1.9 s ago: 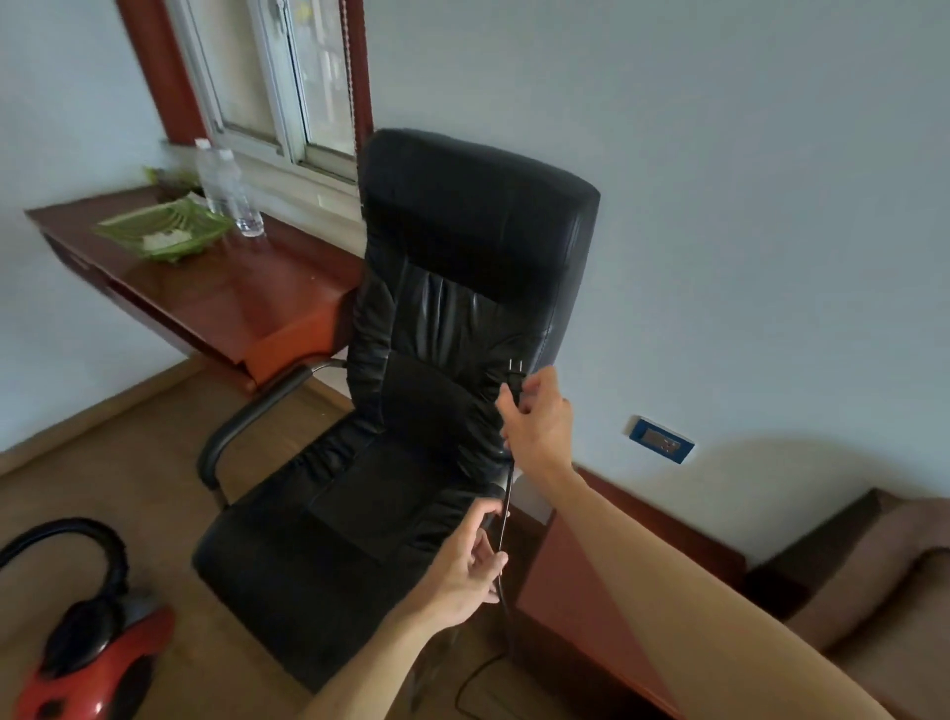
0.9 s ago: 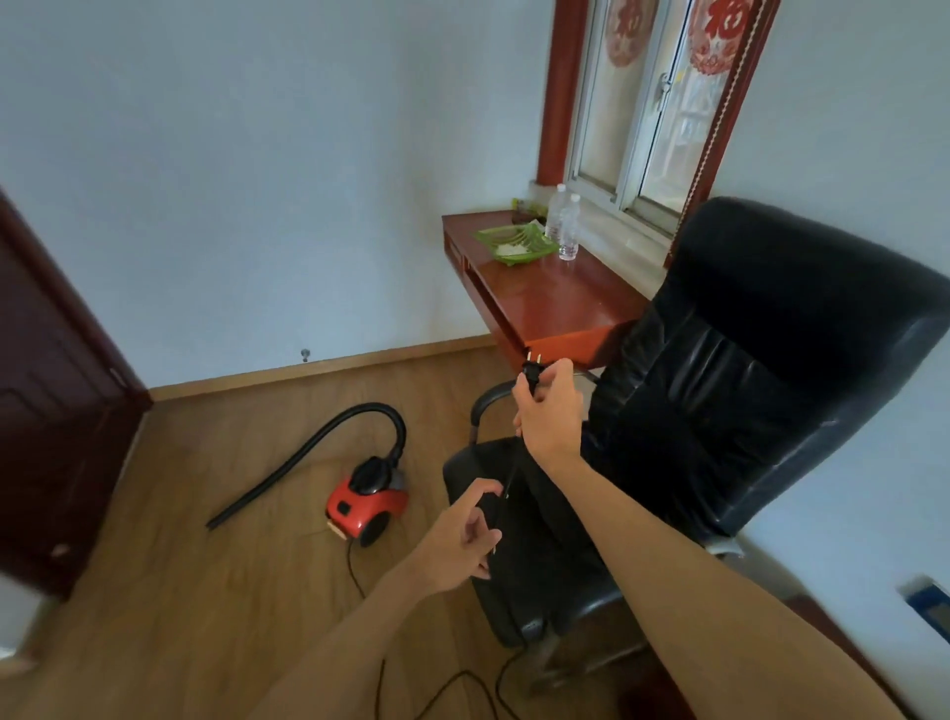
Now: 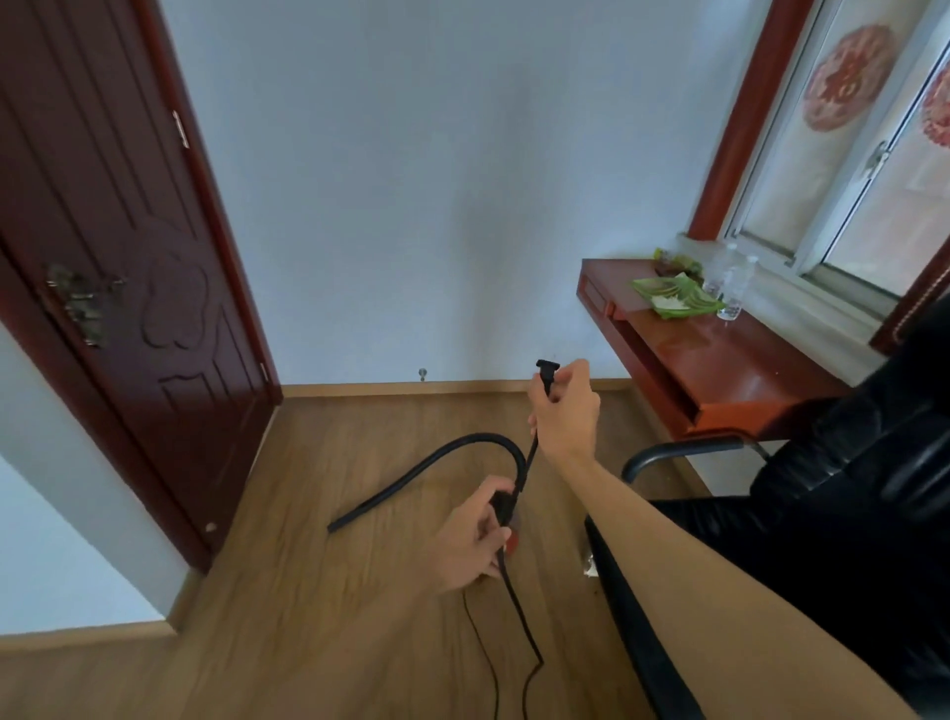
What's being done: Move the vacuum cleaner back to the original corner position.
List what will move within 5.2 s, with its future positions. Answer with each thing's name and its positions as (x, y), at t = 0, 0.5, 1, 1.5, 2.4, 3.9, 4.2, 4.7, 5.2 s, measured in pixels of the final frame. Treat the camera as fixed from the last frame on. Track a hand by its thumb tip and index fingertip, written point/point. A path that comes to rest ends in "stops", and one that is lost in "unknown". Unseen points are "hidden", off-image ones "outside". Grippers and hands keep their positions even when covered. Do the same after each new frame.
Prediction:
black power cord with plug: (548, 374) (462, 352) (449, 315) (435, 295) (482, 343) (515, 475) (512, 480) (507, 487) (507, 491)
left hand: (505, 525)/(517, 489) (431, 482)/(437, 448) (414, 405)/(422, 384) (402, 367)/(412, 352) (429, 391)/(443, 385) (464, 507)/(481, 494) (467, 515)/(483, 502) (463, 519)/(474, 514) (470, 526)/(469, 523)
right hand: (538, 377)/(554, 384) (456, 354)/(467, 359) (444, 317)/(450, 320) (429, 297)/(435, 298) (478, 342)/(482, 347) (512, 474)/(515, 478) (510, 479)/(513, 482) (504, 486)/(508, 490) (503, 488)/(507, 491)

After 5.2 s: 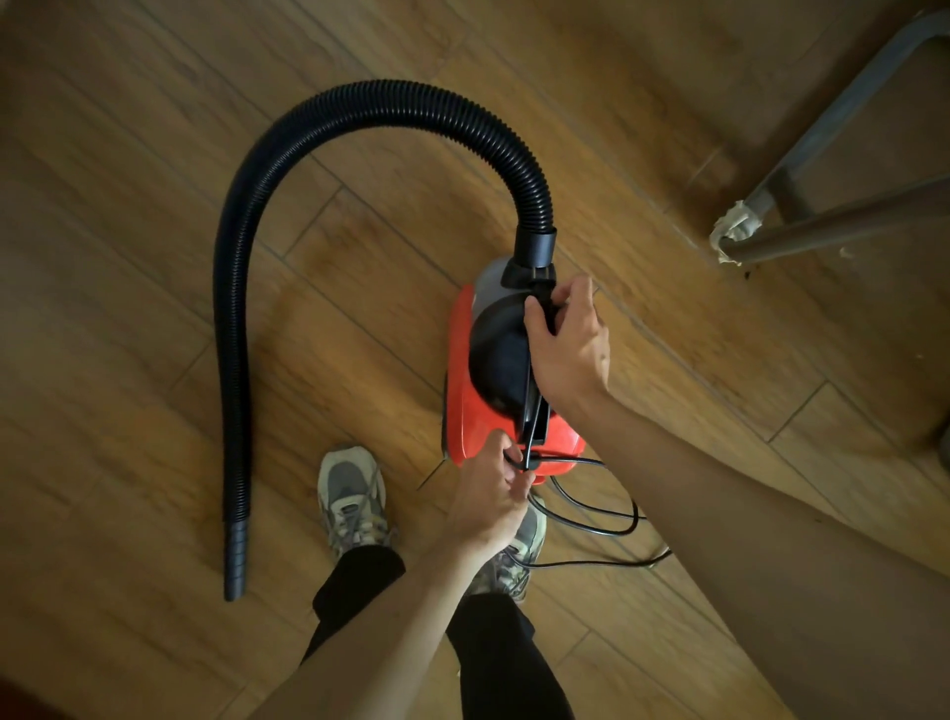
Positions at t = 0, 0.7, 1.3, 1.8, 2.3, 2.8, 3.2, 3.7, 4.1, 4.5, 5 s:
black power cord with plug: (543, 292) (541, 291) (543, 287) (543, 288) (601, 262) outside hidden hidden hidden hidden hidden
black ribbed vacuum hose: (270, 156) (298, 173) (325, 170) (347, 142) (347, 83) outside outside hidden hidden hidden hidden
left hand: (532, 466)/(522, 459) (249, 285)/(186, 244) (265, 291)/(249, 255) (328, 301)/(305, 264) (350, 279)/(295, 229) unknown
right hand: (534, 298)/(554, 303) (517, 330)/(551, 314) (527, 331)/(556, 326) (530, 331)/(555, 326) (577, 314)/(610, 315) outside unknown

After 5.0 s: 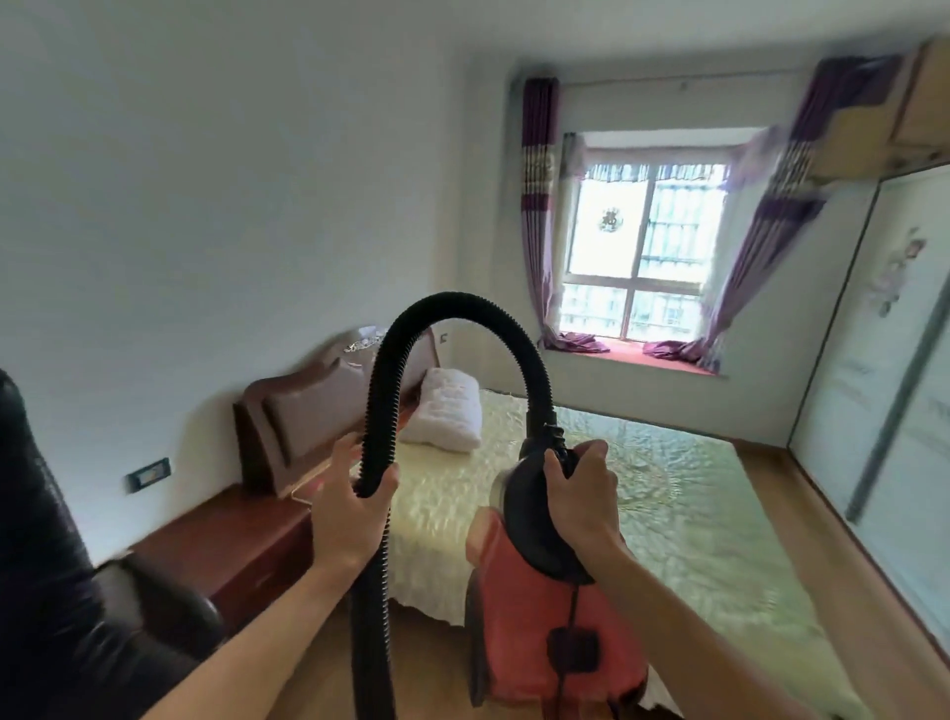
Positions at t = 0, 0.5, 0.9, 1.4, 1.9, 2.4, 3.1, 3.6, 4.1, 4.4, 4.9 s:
black power cord with plug: (554, 441) (759, 422) (843, 412) outside outside outside outside outside outside (944, 342) (901, 327)
black ribbed vacuum hose: (386, 386) (598, 356) (686, 345) (815, 348) (906, 348) (944, 353) outside (938, 334) (899, 326) (865, 321) (835, 311)
left hand: (397, 466)/(368, 438) (600, 419)/(579, 401) (682, 395)/(666, 373) (804, 401)/(792, 382) (902, 391)/(885, 374) (942, 388)/(925, 373) outside/(947, 359) (941, 360)/(927, 350) (903, 350)/(891, 342) (869, 341)/(859, 333) (839, 330)/(829, 323)
right hand: (552, 449)/(574, 453) (753, 427)/(779, 433) (840, 415)/(867, 428) outside outside outside outside outside outside (943, 341)/outside (900, 327)/(908, 331)

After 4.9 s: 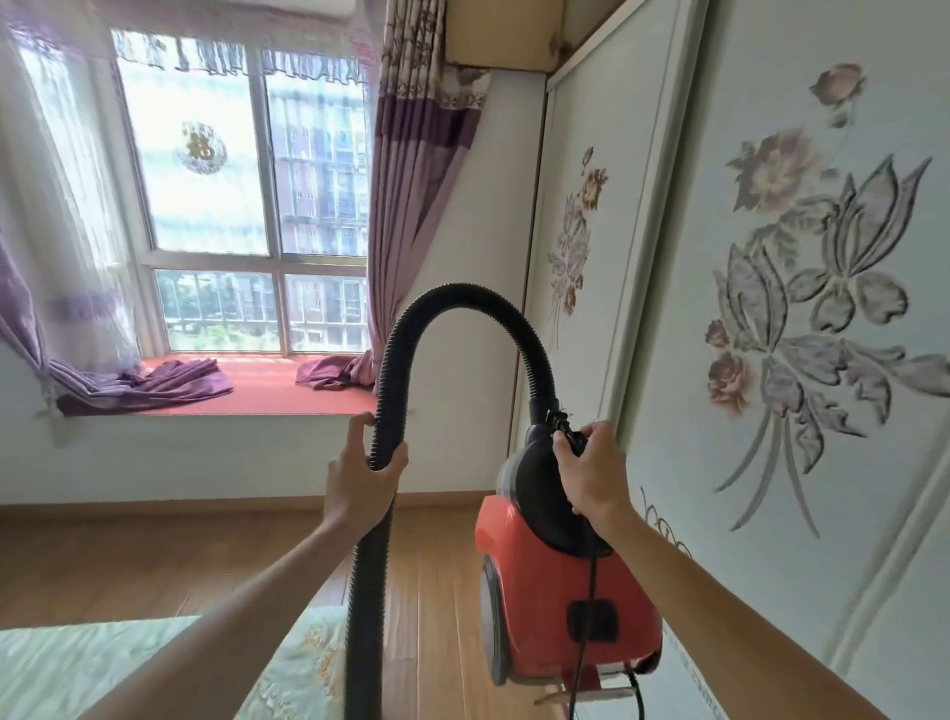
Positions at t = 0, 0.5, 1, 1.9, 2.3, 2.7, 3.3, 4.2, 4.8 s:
black power cord with plug: (560, 425) (518, 369) (505, 354) (484, 355) (480, 384) (484, 416) (484, 454) (481, 481) (480, 488)
black ribbed vacuum hose: (393, 379) (410, 334) (419, 327) (421, 339) (424, 366) (433, 388) (438, 435) (440, 466) (438, 476)
left hand: (404, 447)/(381, 425) (418, 377)/(401, 363) (424, 361)/(413, 349) (422, 358)/(416, 348) (426, 386)/(419, 377) (432, 400)/(426, 392) (435, 454)/(431, 447) (439, 491)/(434, 484) (436, 501)/(431, 495)
right hand: (556, 429)/(578, 437) (517, 371)/(530, 376) (504, 356)/(514, 359) (482, 356)/(490, 358) (477, 385)/(483, 385) (481, 417)/(486, 416) (482, 457)/(486, 454) (478, 481)/(483, 482) (477, 489)/(482, 491)

